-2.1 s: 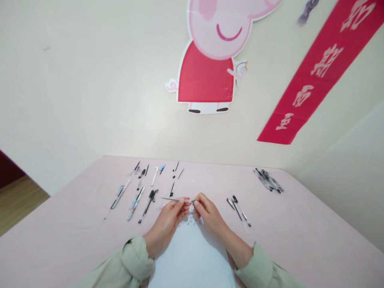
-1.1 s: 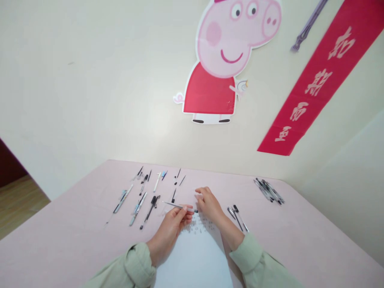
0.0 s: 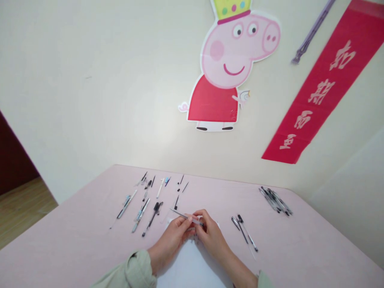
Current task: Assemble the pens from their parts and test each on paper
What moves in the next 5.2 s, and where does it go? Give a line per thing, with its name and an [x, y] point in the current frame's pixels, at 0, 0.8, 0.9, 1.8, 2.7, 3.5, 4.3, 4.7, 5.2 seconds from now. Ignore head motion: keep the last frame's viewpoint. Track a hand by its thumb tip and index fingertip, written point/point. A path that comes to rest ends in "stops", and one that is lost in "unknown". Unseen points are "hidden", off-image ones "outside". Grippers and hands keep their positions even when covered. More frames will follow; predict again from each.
clear pen with black end plug: [187, 218] [184, 213] [182, 214] [184, 214] [186, 214] [216, 217] [214, 217] [206, 225] [216, 226]
white paper with writing: [192, 266] [192, 266] [192, 266] [192, 266] [192, 266] [192, 266] [192, 266] [198, 264] [198, 260]
left hand: [195, 218]/[199, 222] [189, 213]/[192, 215] [188, 213]/[192, 213] [190, 213]/[193, 213] [193, 214]/[198, 224] [201, 225]/[195, 237] [183, 267]/[191, 266] [188, 277]/[198, 273] [190, 275]/[199, 274]
right hand: [195, 225]/[193, 219] [202, 211]/[205, 216] [204, 210]/[205, 215] [202, 213]/[198, 215] [197, 215]/[198, 223] [207, 209]/[201, 214] [203, 214]/[202, 213] [202, 219]/[197, 215] [214, 225]/[207, 224]

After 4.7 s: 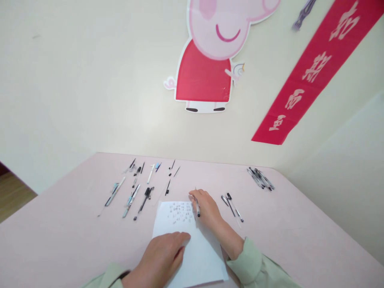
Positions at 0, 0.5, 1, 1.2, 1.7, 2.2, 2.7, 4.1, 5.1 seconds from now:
clear pen with black end plug: [197, 205] [206, 204] [209, 196] [195, 204] [192, 204] [191, 206] [192, 205] stops
white paper with writing: [188, 240] [188, 236] [200, 234] stops
left hand: [180, 249]/[190, 245] [182, 248]/[191, 246] [182, 239]/[191, 242] stops
right hand: [193, 200]/[189, 197] [205, 204]/[198, 203] [199, 191]/[192, 187] [184, 201]/[180, 208] [183, 205]/[184, 207] [184, 206]/[184, 207] stops

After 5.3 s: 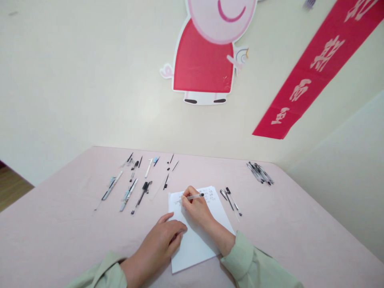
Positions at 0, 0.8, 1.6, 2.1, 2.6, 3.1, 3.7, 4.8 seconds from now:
clear pen with black end plug: [193, 198] [194, 197] [198, 196] [204, 191] [200, 199] [199, 199] [197, 199] [196, 200]
left hand: [179, 234]/[188, 236] [179, 233]/[188, 236] [181, 223]/[183, 227] [181, 227]/[185, 231] [175, 230]/[186, 227] stops
right hand: [184, 198]/[185, 201] [186, 198]/[186, 201] [187, 193]/[185, 196] [191, 192]/[191, 194] [188, 198]/[186, 201] [187, 202]/[188, 204] [186, 201]/[187, 204] [186, 205]/[187, 207]

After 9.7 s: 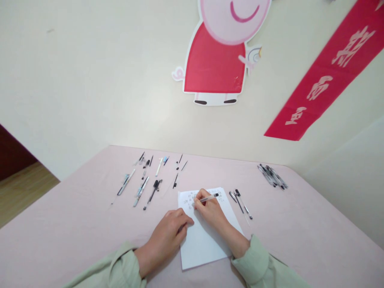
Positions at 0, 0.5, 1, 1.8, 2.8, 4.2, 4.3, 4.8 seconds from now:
clear pen with black end plug: [206, 199] [208, 199] [210, 197] [213, 195] [213, 198] [209, 195] [209, 192] [239, 175]
left hand: [184, 227]/[194, 227] [185, 226]/[194, 227] [184, 227]/[194, 227] [184, 218]/[191, 211] [199, 205]/[201, 211] [200, 202]/[201, 204] [199, 200]/[199, 201] [193, 193]/[191, 186]
right hand: [197, 201]/[198, 205] [198, 200]/[199, 204] [201, 200]/[203, 204] [201, 192]/[203, 199] [207, 193]/[209, 202] [213, 185]/[205, 194] [213, 184]/[207, 189] [251, 179]/[248, 177]

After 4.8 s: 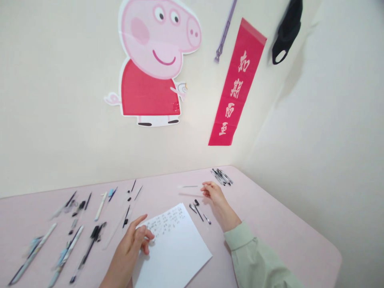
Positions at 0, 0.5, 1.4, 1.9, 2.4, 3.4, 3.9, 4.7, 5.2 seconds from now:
white paper with writing: [168, 248] [168, 248] [168, 248] [168, 247] [169, 248] [168, 256] stops
clear pen barrel with black cap: [203, 212] [203, 212] [203, 212] [203, 212] [203, 212] [157, 245] [154, 231] [158, 235] [146, 249]
thin black ink refill: [199, 213] [199, 213] [199, 213] [199, 213] [199, 213] [197, 211] [181, 221] [184, 214] [180, 208]
left hand: [145, 225]/[146, 217] [151, 228]/[155, 226] [157, 238]/[160, 239] outside/[175, 279] outside [151, 229]/[156, 240] [139, 229]/[145, 230] [148, 231]/[153, 233] [150, 230]/[156, 233]
right hand: [204, 187]/[202, 186] [215, 190]/[213, 187] [211, 193]/[208, 193] [209, 195]/[207, 195] [206, 214]/[207, 214] [204, 216]/[203, 217] [190, 225]/[187, 222] [191, 222]/[186, 218] [177, 212]/[182, 217]

